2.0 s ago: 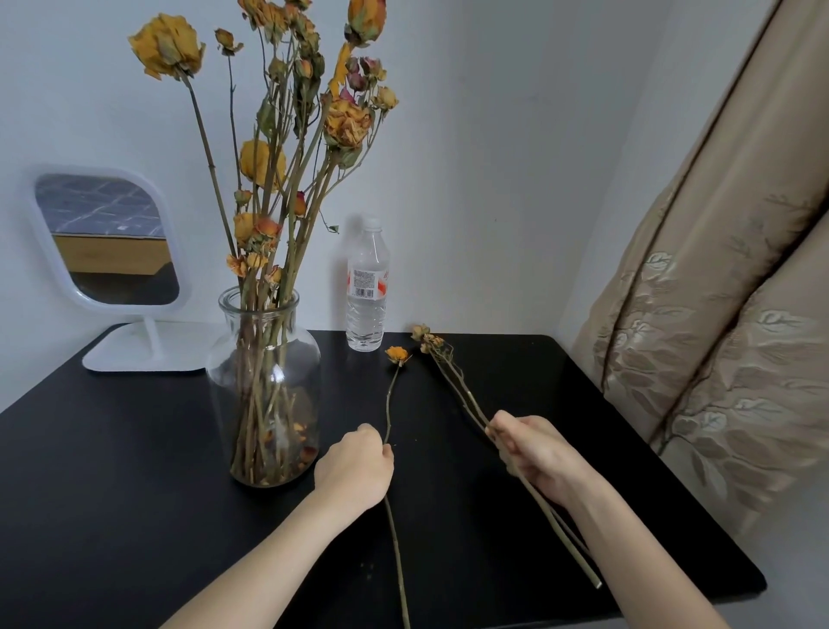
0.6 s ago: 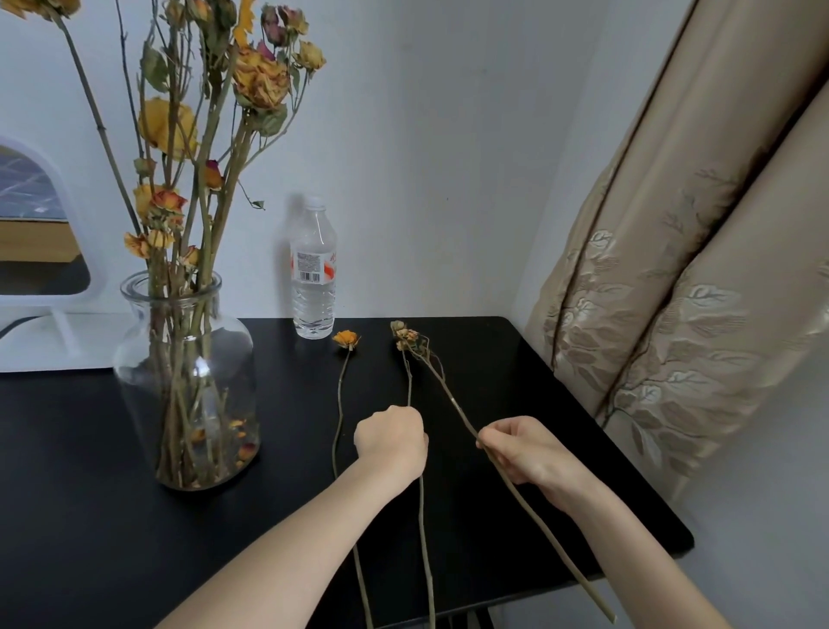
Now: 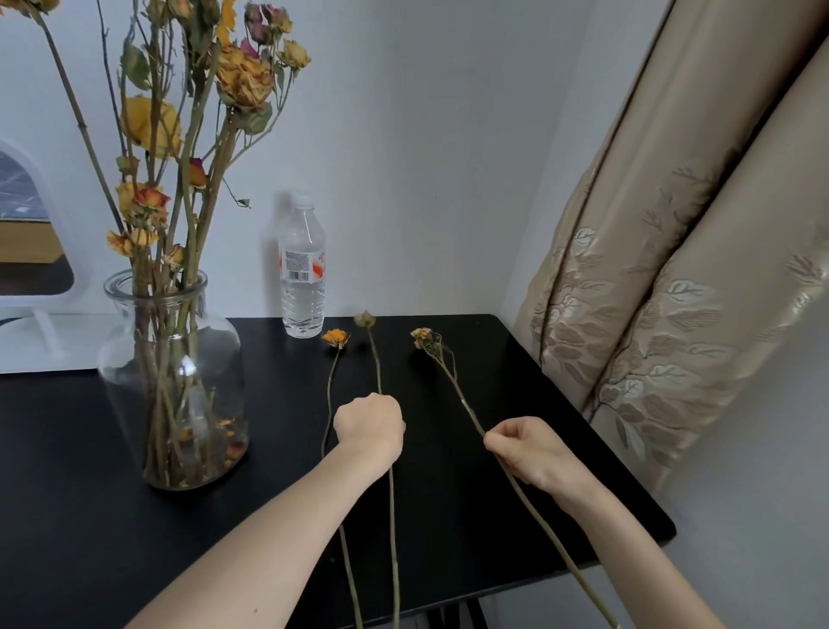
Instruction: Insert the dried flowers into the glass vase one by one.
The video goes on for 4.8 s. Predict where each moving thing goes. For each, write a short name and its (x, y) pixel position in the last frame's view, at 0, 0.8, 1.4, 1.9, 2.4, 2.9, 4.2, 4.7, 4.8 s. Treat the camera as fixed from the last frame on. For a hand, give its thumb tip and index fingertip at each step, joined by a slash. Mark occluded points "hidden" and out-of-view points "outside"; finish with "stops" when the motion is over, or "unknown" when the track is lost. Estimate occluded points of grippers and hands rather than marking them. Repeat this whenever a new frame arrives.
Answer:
pale greenish dried rose on a long stem: (390, 467) (363, 398) (116, 120) outside outside (56, 18) (189, 216) (176, 221) (166, 214)
dried stem with a cluster of small buds: (501, 460) (454, 375) (374, 285) (321, 241) (319, 258) (318, 274) (307, 309) stops
left hand: (383, 420)/(376, 430) (381, 315)/(393, 343) (118, 112)/(159, 169) outside outside (54, 65)/(94, 99) (200, 183)/(195, 182) (182, 195)/(177, 197) (174, 194)/(162, 193)
right hand: (476, 434)/(474, 447) (450, 342)/(455, 367) (370, 272)/(354, 299) (308, 236)/(302, 270) (302, 255)/(299, 286) (302, 275)/(299, 302) (296, 304)/(291, 328) stops

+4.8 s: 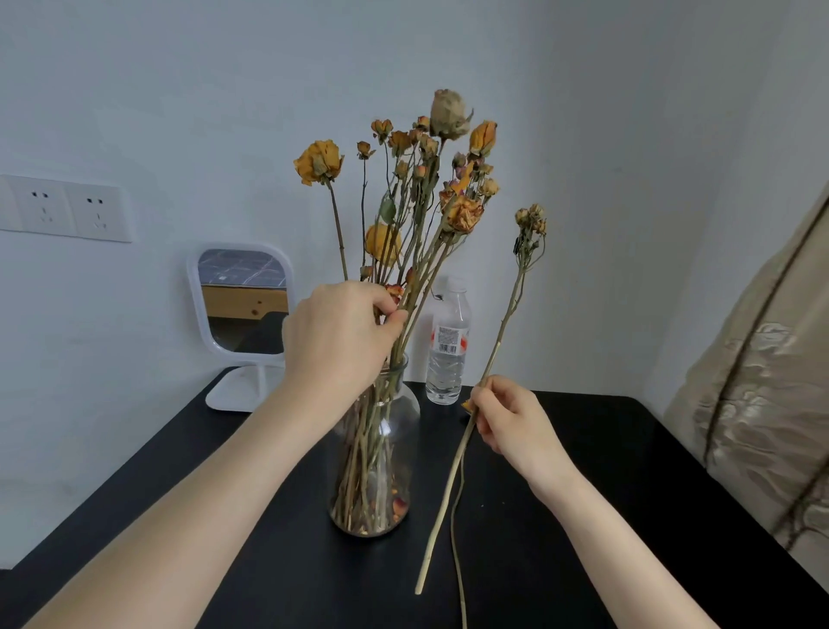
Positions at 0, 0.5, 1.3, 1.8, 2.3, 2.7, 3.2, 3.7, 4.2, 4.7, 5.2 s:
pale greenish dried rose on a long stem: (399, 311) (373, 269) stops
dried stem with a cluster of small buds: (481, 392) (485, 370) (554, 224) (497, 176) (423, 251) (416, 240) (414, 241) (406, 311) stops
left hand: (409, 298)/(396, 296) (426, 331)/(359, 290) (401, 341)/(399, 324) (397, 338)/(395, 323) (397, 337)/(397, 325) (397, 336)/(397, 322) (397, 337)/(396, 323) (399, 336)/(396, 319) (397, 339)/(395, 322) (408, 392)/(354, 335) (404, 390)/(372, 347)
right hand: (470, 386)/(462, 406) (473, 364)/(470, 389) (526, 239)/(517, 260) (471, 200)/(463, 228) (399, 284)/(408, 311) (400, 263)/(414, 297) (404, 269)/(410, 303) (376, 328)/(402, 353) (392, 298)/(401, 306) (451, 430)/(459, 419) (443, 486)/(460, 491)

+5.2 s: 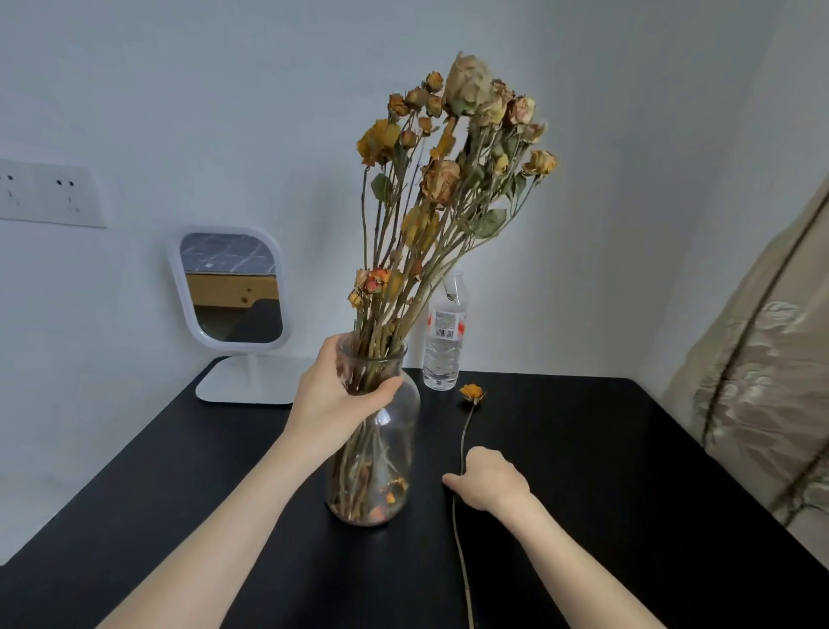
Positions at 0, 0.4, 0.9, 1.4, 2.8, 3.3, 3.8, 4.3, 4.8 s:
clear glass vase with dried flowers: (372, 438) (370, 438) (370, 437) (371, 440) (357, 432) stops
orange dried rose on a thin wavy stem: (455, 503) (478, 493) (510, 419) (529, 372) (537, 347) (539, 333) (577, 235) (562, 152) (431, 148)
left hand: (403, 378)/(368, 334) (395, 388)/(384, 344) (415, 380)/(362, 321) (403, 386)/(376, 344) (379, 377)/(343, 322) (388, 391)/(369, 341) (385, 376)/(347, 327) (372, 383)/(354, 340) (373, 384)/(353, 335)
right hand: (443, 473)/(461, 478) (469, 467)/(479, 477) (512, 354)/(504, 361) (556, 311)/(543, 322) (552, 298)/(543, 314) (558, 283)/(549, 300) (605, 197)/(596, 212) (586, 117)/(585, 137) (436, 125)/(438, 143)

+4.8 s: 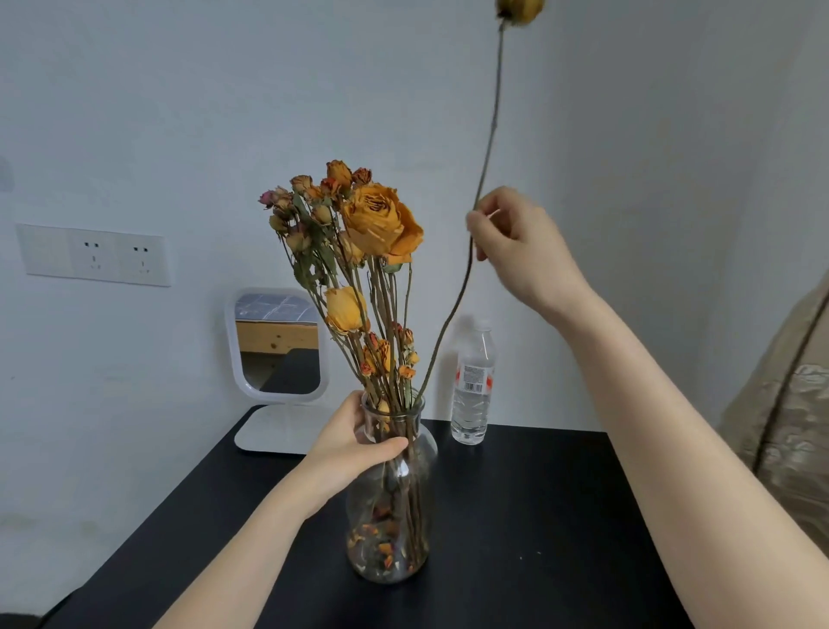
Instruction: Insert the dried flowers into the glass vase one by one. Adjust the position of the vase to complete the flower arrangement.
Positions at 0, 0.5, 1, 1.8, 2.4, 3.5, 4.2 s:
clear glass vase with dried flowers: (390, 492) (389, 490) (390, 491) (391, 489) (405, 444) (415, 401) (416, 395)
orange dried rose on a thin wavy stem: (471, 240) (418, 321) (417, 358) (427, 366) stops
left hand: (409, 440)/(390, 391) (409, 440)/(390, 393) (409, 439)/(391, 399) (394, 545)/(349, 462) (404, 477)/(370, 423) (420, 427)/(389, 390) (414, 429)/(392, 399)
right hand: (472, 213)/(473, 227) (410, 300)/(418, 317) (407, 367)/(419, 381) (383, 504)/(425, 424) (398, 465)/(429, 414) (412, 414)/(427, 379) (413, 431)/(426, 388)

